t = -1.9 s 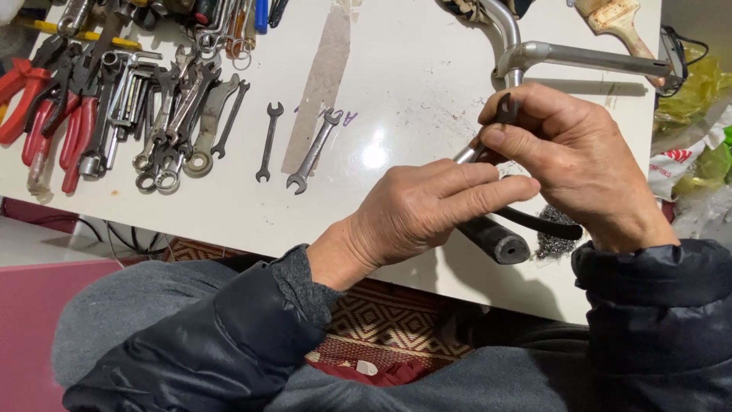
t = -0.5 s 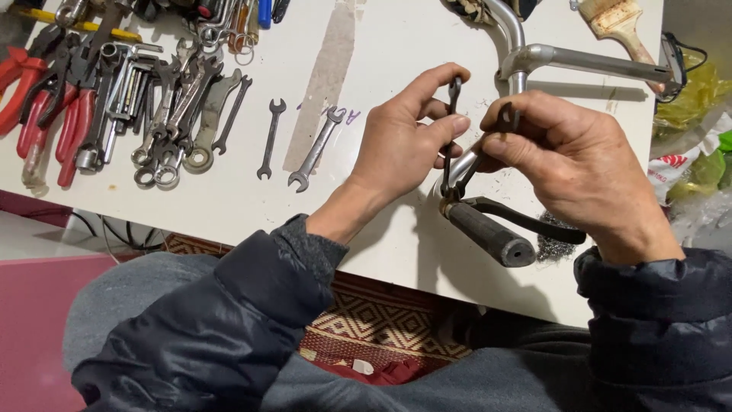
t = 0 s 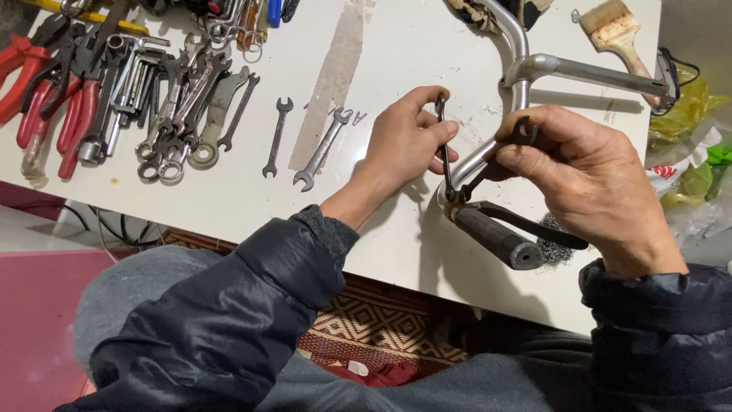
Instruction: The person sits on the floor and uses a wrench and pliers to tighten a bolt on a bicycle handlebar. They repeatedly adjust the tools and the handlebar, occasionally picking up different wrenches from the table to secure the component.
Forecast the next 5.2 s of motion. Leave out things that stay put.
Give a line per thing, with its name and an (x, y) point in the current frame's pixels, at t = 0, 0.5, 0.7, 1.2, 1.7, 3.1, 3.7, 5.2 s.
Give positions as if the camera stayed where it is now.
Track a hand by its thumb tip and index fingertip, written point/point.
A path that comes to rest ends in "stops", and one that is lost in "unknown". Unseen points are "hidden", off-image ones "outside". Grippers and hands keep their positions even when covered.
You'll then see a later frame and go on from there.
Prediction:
thin dark open-end wrench: (445, 145) (459, 132) (466, 135) (448, 139) (434, 143) (475, 152) (451, 141) (473, 172)
dark open-end wrench: (493, 161) (484, 152) (492, 146) (483, 138) (489, 163) (496, 143) (501, 166) (489, 139)
left hand: (451, 128)/(450, 94) (462, 126)/(483, 75) (475, 138)/(483, 73) (491, 218)/(511, 200) (441, 104)/(433, 91) (491, 134)/(501, 96) (466, 119)/(461, 83) (469, 189)/(497, 152)
right hand: (502, 160)/(494, 135) (494, 145)/(482, 132) (498, 133)/(489, 123) (488, 126)/(477, 118) (502, 167)/(494, 139) (506, 129)/(491, 119) (521, 168)/(505, 140) (491, 110)/(481, 122)

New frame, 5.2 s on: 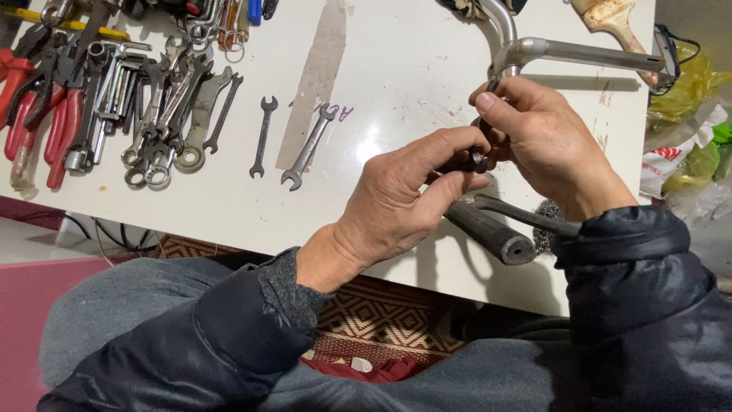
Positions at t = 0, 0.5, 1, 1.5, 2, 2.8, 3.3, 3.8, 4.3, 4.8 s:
thin dark open-end wrench: (464, 164) (455, 137) (448, 134) (455, 135) (454, 134) (449, 133) (457, 128) (449, 131) (441, 133) (442, 145)
dark open-end wrench: (482, 128) (483, 130) (487, 131) (481, 131) (484, 131) (483, 134) (481, 131) (485, 131) (488, 140) (496, 143)
left hand: (461, 182)/(488, 142) (466, 136)/(471, 93) (464, 111)/(460, 92) (473, 116)/(468, 78) (470, 112)/(466, 87) (461, 109)/(456, 93) (466, 116)/(471, 76) (489, 218)/(513, 196) (454, 105)/(454, 88) (447, 109)/(442, 123)
right hand: (483, 98)/(473, 111) (493, 106)/(482, 100) (501, 104)/(491, 103) (486, 108)/(474, 108) (488, 111)/(477, 107) (491, 115)/(481, 106) (488, 111)/(477, 107) (491, 104)/(480, 108) (501, 124)/(491, 112) (505, 123)/(495, 113)

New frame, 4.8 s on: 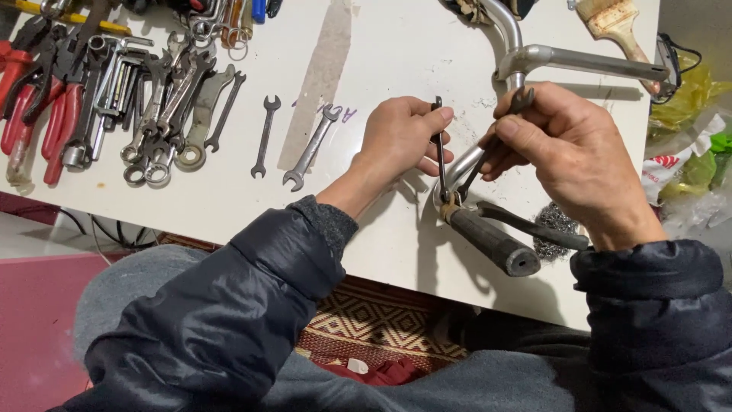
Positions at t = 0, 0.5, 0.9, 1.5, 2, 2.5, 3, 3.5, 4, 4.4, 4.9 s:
thin dark open-end wrench: (440, 148) (442, 145) (445, 139) (450, 134) (446, 141) (465, 140) (461, 134) (454, 137) (434, 148) (444, 141) (452, 130)
dark open-end wrench: (493, 145) (488, 146) (482, 146) (486, 127) (480, 132) (485, 135) (481, 137) (483, 140) (483, 141) (479, 144) (474, 139)
left hand: (446, 113)/(441, 126) (450, 113)/(448, 121) (457, 107)/(461, 106) (464, 135)/(468, 105) (461, 123)/(463, 94) (484, 137)/(497, 92) (482, 124)/(494, 87) (469, 109)/(477, 80) (434, 114)/(429, 109) (454, 112)/(451, 84) (461, 117)/(471, 82)
right hand: (501, 126)/(492, 117) (497, 131)/(486, 116) (499, 126)/(483, 107) (501, 98)/(487, 94) (487, 111)/(470, 103) (487, 114)/(470, 111) (488, 118)/(474, 111) (492, 117)/(482, 113) (491, 124)/(482, 119) (487, 128)/(479, 119) (484, 120)/(477, 118)

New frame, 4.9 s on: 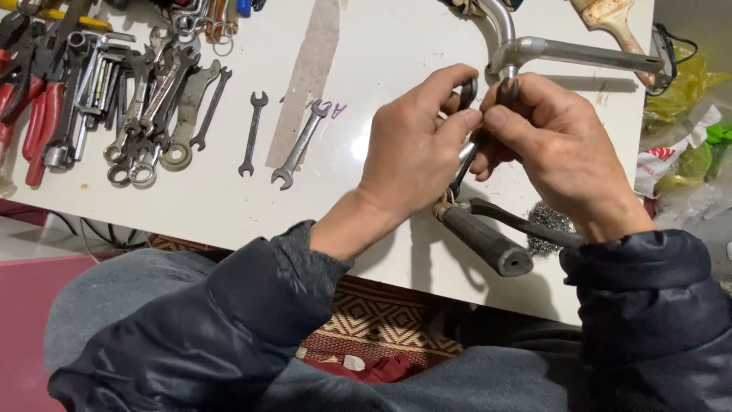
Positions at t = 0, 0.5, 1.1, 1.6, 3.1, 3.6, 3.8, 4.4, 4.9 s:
thin dark open-end wrench: (459, 128) (450, 132) (441, 136) (478, 143) (453, 164) (461, 165) (464, 161) (447, 136) (448, 136)
dark open-end wrench: (480, 137) (476, 139) (482, 145) (502, 129) (497, 129) (491, 132) (488, 131) (489, 142) (494, 143)
left hand: (468, 114)/(479, 79) (472, 229)/(503, 219) (455, 110)/(459, 77) (480, 144)/(497, 112) (459, 174)/(467, 140) (465, 178)/(474, 143) (473, 177)/(480, 139) (461, 108)/(463, 75) (460, 101)/(461, 76)
right hand: (492, 118)/(485, 116) (487, 103)/(477, 115) (497, 134)/(486, 122) (510, 111)/(498, 108) (518, 105)/(505, 99) (507, 103)/(494, 104) (501, 108)/(486, 108) (502, 131)/(490, 119) (508, 131)/(496, 109)

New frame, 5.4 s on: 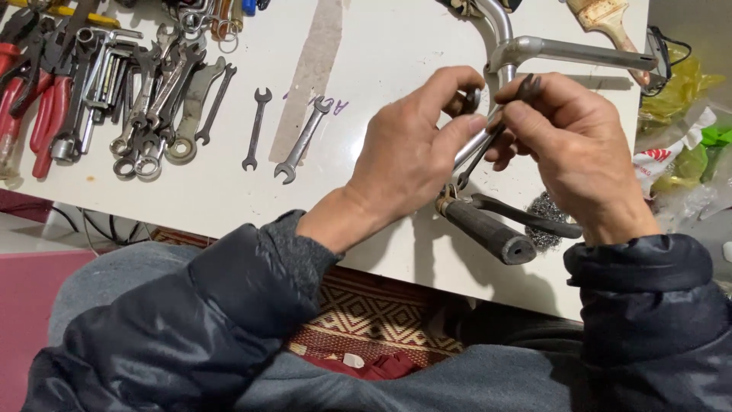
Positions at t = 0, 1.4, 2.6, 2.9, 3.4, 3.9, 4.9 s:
thin dark open-end wrench: (461, 128) (471, 132) (468, 128) (474, 135) (476, 136) (467, 135) (441, 136)
dark open-end wrench: (496, 133) (495, 140) (496, 132) (497, 125) (491, 129) (490, 141) (490, 174)
left hand: (474, 118)/(481, 89) (489, 115)/(500, 83) (483, 115)/(495, 89) (484, 143)/(504, 91) (485, 136)/(505, 94) (481, 128)/(493, 92) (446, 99)/(443, 95)
right hand: (512, 110)/(501, 95) (507, 124)/(496, 112) (518, 104)/(504, 96) (509, 99)/(495, 100) (498, 102)/(483, 101) (505, 131)/(492, 122) (493, 191)/(489, 166)

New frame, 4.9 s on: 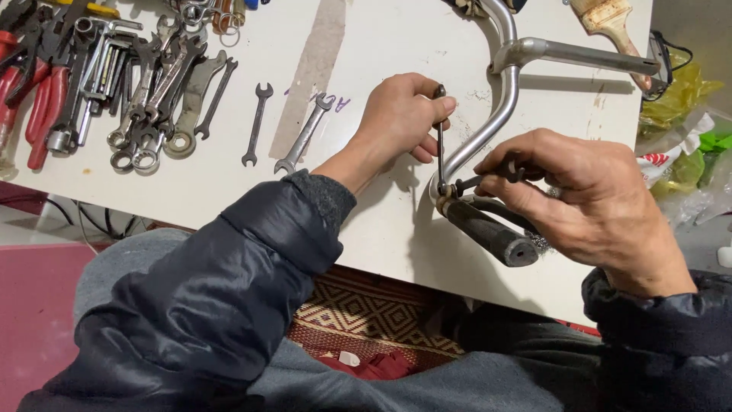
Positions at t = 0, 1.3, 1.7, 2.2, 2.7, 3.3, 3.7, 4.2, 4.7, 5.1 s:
thin dark open-end wrench: (440, 138) (484, 141) (490, 139) (450, 137) (450, 135) (488, 138) (493, 144) (495, 152) (488, 153) (489, 158)
dark open-end wrench: (488, 177) (495, 118) (503, 118) (499, 156) (523, 135) (508, 122) (500, 116) (488, 121) (472, 113) (465, 117)
left hand: (445, 102)/(443, 98) (491, 158)/(511, 110) (491, 145)/(517, 106) (463, 102)/(460, 85) (468, 99)/(469, 78) (493, 154)/(512, 103) (492, 163)/(518, 114) (491, 172)/(520, 122) (484, 175)/(511, 125) (483, 178)/(513, 128)
right hand: (492, 194)/(487, 169) (496, 118)/(485, 113) (498, 122)/(489, 116) (506, 160)/(499, 142) (533, 129)/(528, 109) (515, 105)/(505, 103) (505, 122)/(493, 115) (489, 110)/(480, 112) (471, 111)/(460, 105) (467, 109)/(457, 82)

